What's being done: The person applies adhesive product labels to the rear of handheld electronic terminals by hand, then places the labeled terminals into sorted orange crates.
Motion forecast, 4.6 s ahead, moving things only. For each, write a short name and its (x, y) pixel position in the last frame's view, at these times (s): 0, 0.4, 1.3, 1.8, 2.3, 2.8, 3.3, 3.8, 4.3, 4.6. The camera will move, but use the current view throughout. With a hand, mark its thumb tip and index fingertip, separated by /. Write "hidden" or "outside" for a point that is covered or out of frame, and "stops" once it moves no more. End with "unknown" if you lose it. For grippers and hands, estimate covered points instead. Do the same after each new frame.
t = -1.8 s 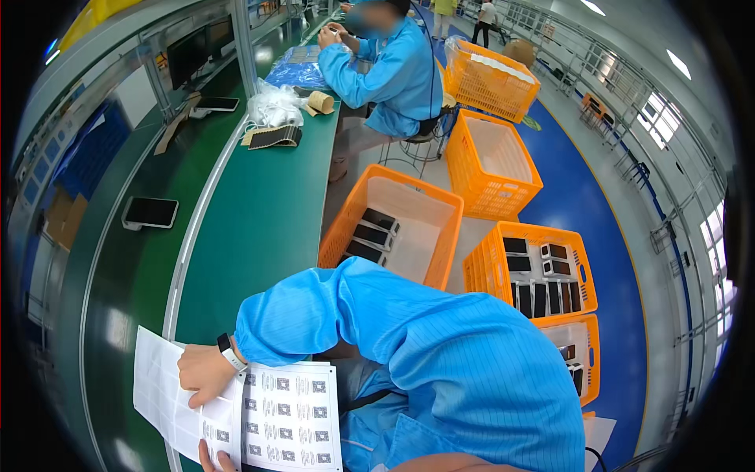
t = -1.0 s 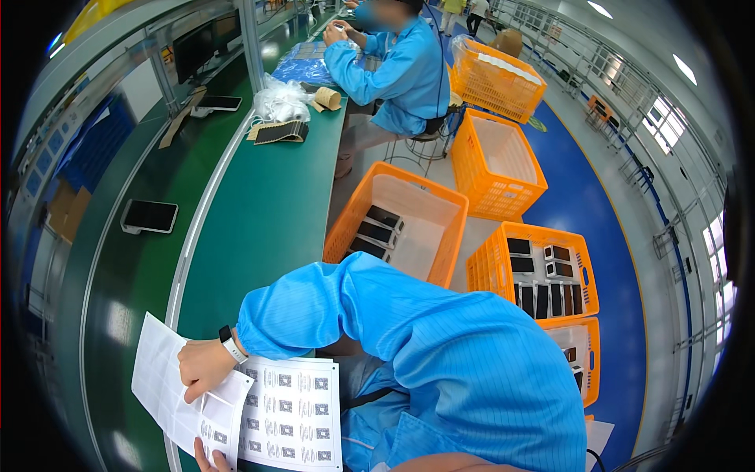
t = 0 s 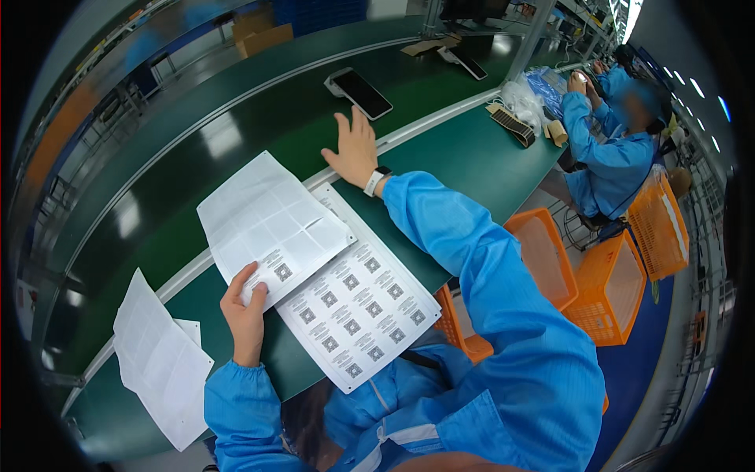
white label backing sheet: (271, 227) (262, 221) (219, 225) (225, 230) (296, 240) (265, 260) (253, 259) (243, 283) (246, 291) (246, 291)
gray handheld terminal: (359, 93) (350, 88) (339, 268) stops
white QR code label: (278, 267) (280, 256) (219, 237) (224, 242) (313, 275) (324, 267) (307, 272) (402, 277) (376, 311) (373, 311)
white QR code label: hidden hidden hidden hidden (277, 305) (256, 323) (239, 336) (226, 346) (232, 354) (232, 354)
left hand: (261, 285)/(255, 265) (262, 276)/(255, 256) (217, 272)/(197, 253) (223, 277)/(203, 257) (295, 311)/(261, 282) (301, 309)/(293, 295) (289, 302)/(277, 285) (232, 348)/(222, 329) (356, 346)/(363, 336) (352, 335)/(354, 326)
right hand: (327, 149)/(339, 115) (349, 106)/(372, 93) (373, 273)/(341, 291) (373, 306)/(346, 316) (315, 294)/(294, 261) (313, 286)/(305, 255) (309, 273)/(306, 258) (410, 281)/(407, 276) (383, 306)/(377, 295) (393, 291)/(388, 262)

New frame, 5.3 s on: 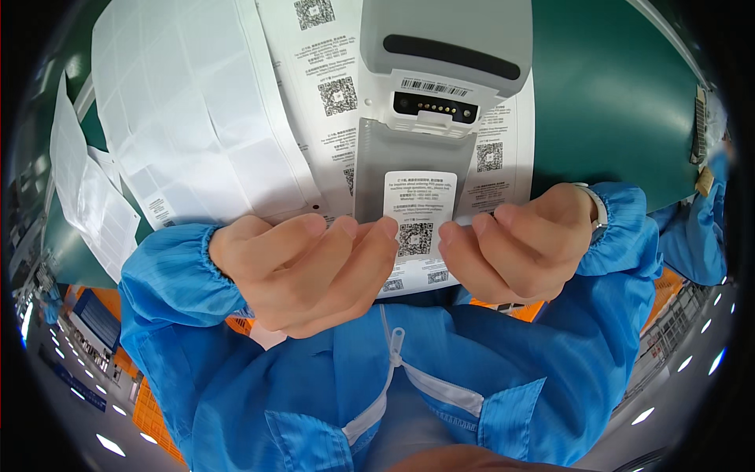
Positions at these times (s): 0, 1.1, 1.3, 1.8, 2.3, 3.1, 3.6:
white QR code label: (418, 215) (427, 199) (427, 197) (424, 196) stops
left hand: (363, 251)/(375, 243) (376, 233)/(384, 226) (375, 233)/(382, 222) stops
right hand: (457, 252)/(455, 239) (459, 231)/(458, 220) (459, 230)/(458, 219) (457, 228)/(458, 213) stops

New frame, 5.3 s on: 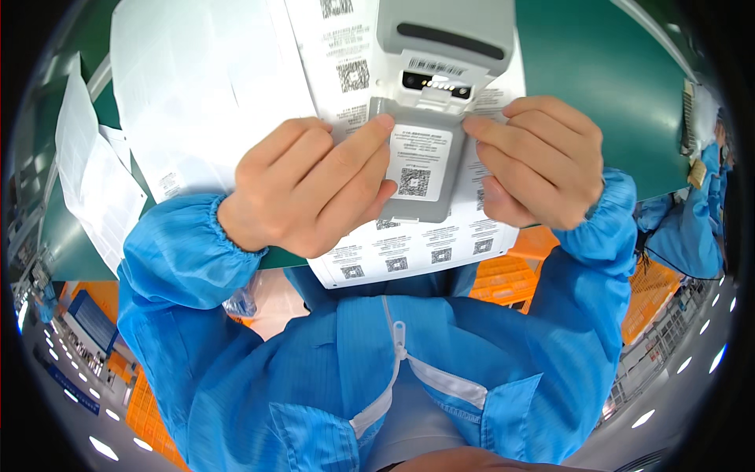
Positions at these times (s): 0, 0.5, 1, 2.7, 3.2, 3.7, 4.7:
gray handheld terminal: (432, 100) (432, 100) (416, 22) (503, 197) (468, 161) (466, 160) hidden
left hand: (363, 170)/(367, 143) (377, 203)/(411, 203) (364, 179)/(380, 185) (463, 223)/(526, 174) (443, 240)/(515, 184) (435, 230)/(516, 186) (488, 231)/(530, 213)
right hand: (494, 161)/(493, 135) (530, 47)/(539, 40) (367, 32)/outside (500, 203)/(512, 185) (467, 154)/(468, 146) (464, 158)/(467, 145) unknown

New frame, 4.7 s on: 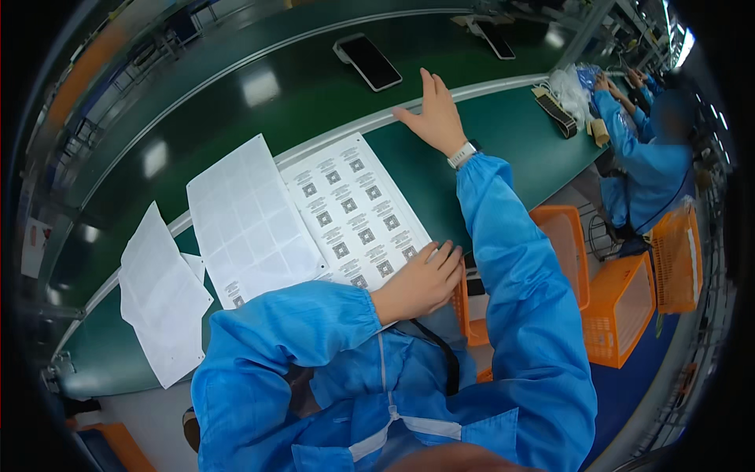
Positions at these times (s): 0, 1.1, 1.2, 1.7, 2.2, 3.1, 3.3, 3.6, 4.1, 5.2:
white label backing sheet: (250, 222) (250, 222) (246, 225) (250, 227) (255, 242) (270, 291) (225, 297) (201, 339) (209, 329) (169, 307)
gray handheld terminal: (368, 61) (364, 217) (367, 222) stops
white QR code label: (235, 294) (235, 294) (233, 292) (242, 286) (264, 304) (283, 349) (293, 352) (276, 363) (278, 421) (399, 302)
left hand: (447, 291)/(462, 260) (346, 344)/(357, 311) (289, 330)/(280, 291) (252, 296)/(219, 275) (273, 334)/(251, 313) (284, 362)/(231, 321) (288, 363)/(227, 327) (272, 377)/(216, 345) (211, 371)/(198, 368) (159, 357)/(154, 345)
right hand: (399, 111)/(428, 70) (405, 216)/(359, 237) (422, 245)/(381, 249) (329, 325)/(306, 284) (299, 328)/(281, 289) (316, 358)/(296, 326) (298, 355)/(286, 324) (286, 362)/(277, 348) (301, 419)/(288, 425) (407, 295)/(402, 285)

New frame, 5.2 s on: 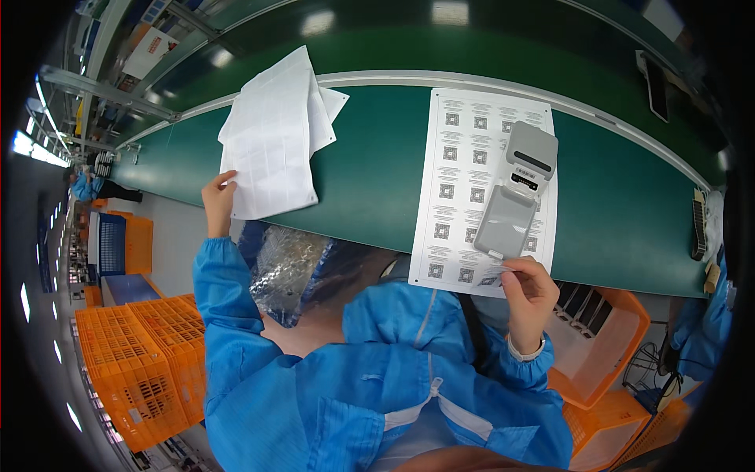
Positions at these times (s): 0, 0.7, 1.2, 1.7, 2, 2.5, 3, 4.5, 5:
white label backing sheet: (271, 147) (266, 128) stops
white QR code label: (493, 278) (492, 278) (508, 236) (509, 226) stops
left hand: (232, 185)/(234, 173) (471, 277)/(482, 271) (479, 235)/(495, 241) (475, 235)/(497, 225) (475, 235)/(496, 223) (476, 235)/(498, 222) (475, 236)/(497, 222) (471, 239)/(496, 216) (471, 236)/(496, 215)
right hand: (502, 277)/(506, 265) (503, 282)/(504, 262) (518, 257)/(518, 251) (520, 255)/(520, 246) stops

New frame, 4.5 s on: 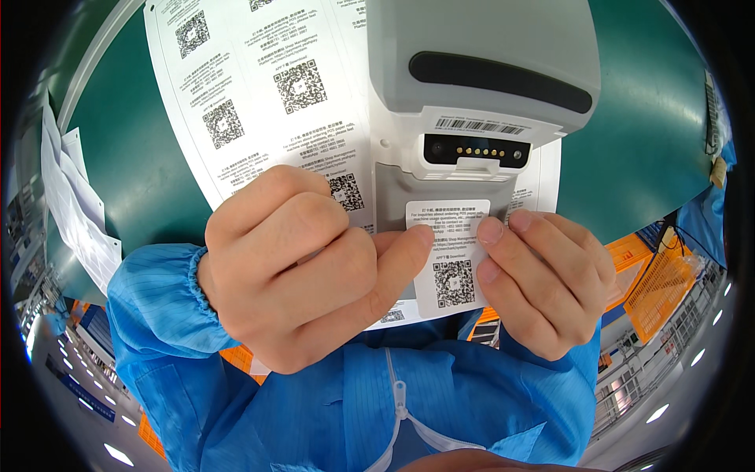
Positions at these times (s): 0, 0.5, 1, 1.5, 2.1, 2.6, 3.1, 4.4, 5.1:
gray handheld terminal: (468, 156) (468, 156) (468, 156) (468, 156) (468, 156) (468, 156) (468, 156) hidden (645, 328)
white QR code label: (449, 258) (447, 258) (448, 258) (450, 259) (432, 250) (434, 247) (434, 247) hidden hidden
left hand: (369, 270)/(407, 233) (368, 262)/(405, 231) (366, 265)/(402, 230) (361, 268)/(401, 225) (376, 282)/(406, 224) (377, 290)/(404, 267) (403, 251)/(391, 241) (373, 257)/(361, 260) (505, 412)/(597, 365)
right hand: (481, 268)/(492, 259) (477, 267)/(488, 255) (479, 267)/(491, 255) (479, 266)/(491, 254) (474, 259)/(482, 242) (455, 297)/(467, 278) (528, 286)/(540, 290) unknown

